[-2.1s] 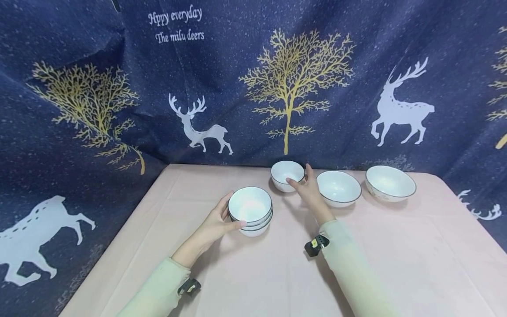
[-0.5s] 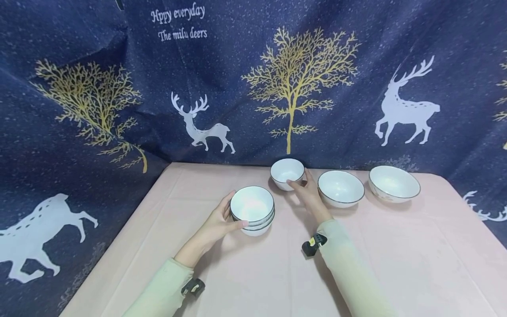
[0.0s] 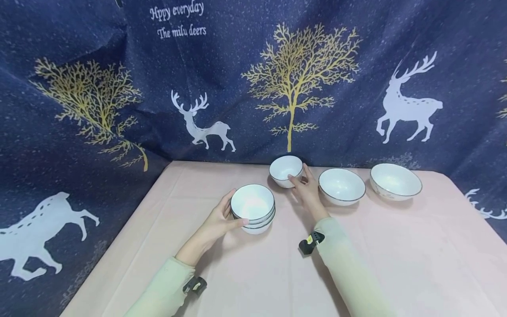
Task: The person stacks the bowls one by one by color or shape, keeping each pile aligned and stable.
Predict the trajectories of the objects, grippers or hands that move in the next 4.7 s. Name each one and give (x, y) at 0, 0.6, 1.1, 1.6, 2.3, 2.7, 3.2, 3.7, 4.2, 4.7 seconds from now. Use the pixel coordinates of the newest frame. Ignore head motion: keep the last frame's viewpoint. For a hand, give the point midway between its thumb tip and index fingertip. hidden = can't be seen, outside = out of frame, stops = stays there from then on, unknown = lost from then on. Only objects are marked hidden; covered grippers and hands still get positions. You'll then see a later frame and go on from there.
small white bowl with dark rim: (286, 171) (286, 172) (284, 172) (283, 170) (282, 167) (279, 166) (275, 166) (266, 170) (254, 178) (249, 186)
right hand: (298, 170) (300, 171) (299, 171) (299, 170) (300, 166) (298, 163) (295, 162) (286, 163) (274, 166) (267, 172)

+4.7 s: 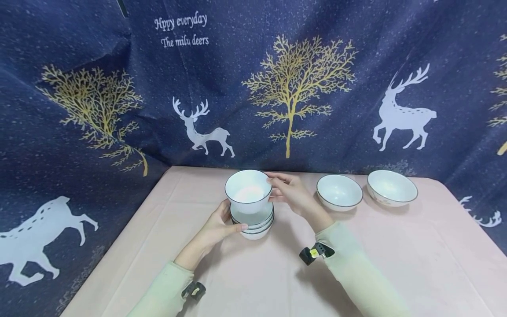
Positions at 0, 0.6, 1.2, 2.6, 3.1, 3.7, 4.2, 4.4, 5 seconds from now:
small white bowl with dark rim: (248, 191) (245, 199) (246, 201) (250, 204) stops
left hand: (239, 211) (240, 210) (240, 209) (239, 210) (239, 210) (240, 209) (234, 202) (233, 198) (246, 185)
right hand: (266, 177) (262, 184) (262, 186) (266, 191) (267, 192) (275, 190) (284, 187) (289, 186) (307, 182)

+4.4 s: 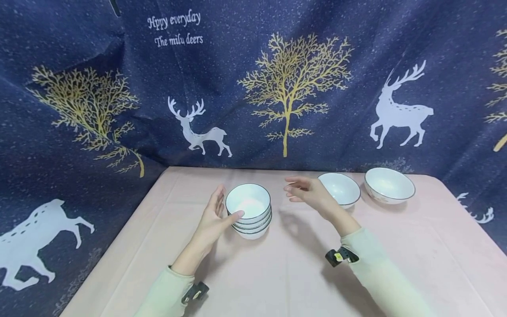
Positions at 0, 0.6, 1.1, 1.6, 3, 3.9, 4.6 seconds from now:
left hand: (230, 198) (242, 185) (271, 175) (302, 172) (313, 183) (319, 190) (319, 191)
right hand: (286, 185) (304, 182) (322, 174) (348, 169) (368, 175) (367, 178) (377, 172)

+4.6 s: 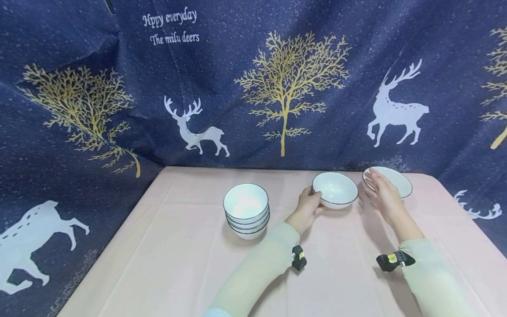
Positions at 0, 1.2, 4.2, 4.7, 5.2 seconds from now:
wide white bowl with dark rim: (335, 189) (335, 190) (326, 201) (319, 206) (315, 212)
left hand: (316, 190) (316, 189) (304, 202) (297, 207) (293, 214)
right hand: (374, 171) (421, 167) (410, 186) unknown

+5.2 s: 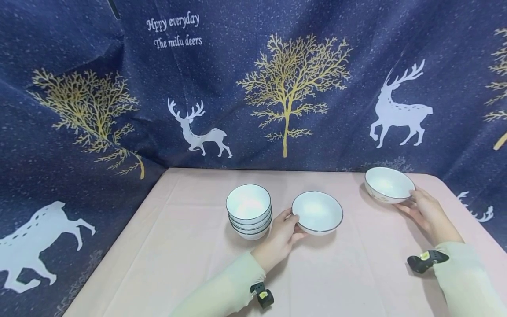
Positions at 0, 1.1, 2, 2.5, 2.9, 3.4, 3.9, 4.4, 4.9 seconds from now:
wide white bowl with dark rim: (317, 213) (309, 221) stops
wide white bowl with floral pattern: (390, 185) (389, 185) (389, 185) (386, 185) (383, 185) (377, 185) (370, 187) (362, 188) (357, 190)
left hand: (295, 214) (286, 221) stops

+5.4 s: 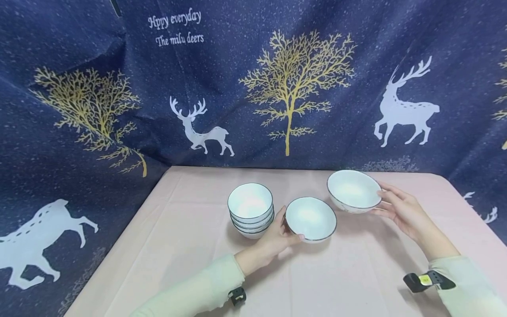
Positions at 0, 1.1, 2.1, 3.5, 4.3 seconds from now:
wide white bowl with dark rim: (311, 219) (309, 222) (312, 233) (312, 237) (311, 238)
wide white bowl with floral pattern: (354, 191) (335, 196) (314, 209) (310, 213) (310, 214)
right hand: (379, 189) (359, 190) (337, 199) (331, 203) (332, 205)

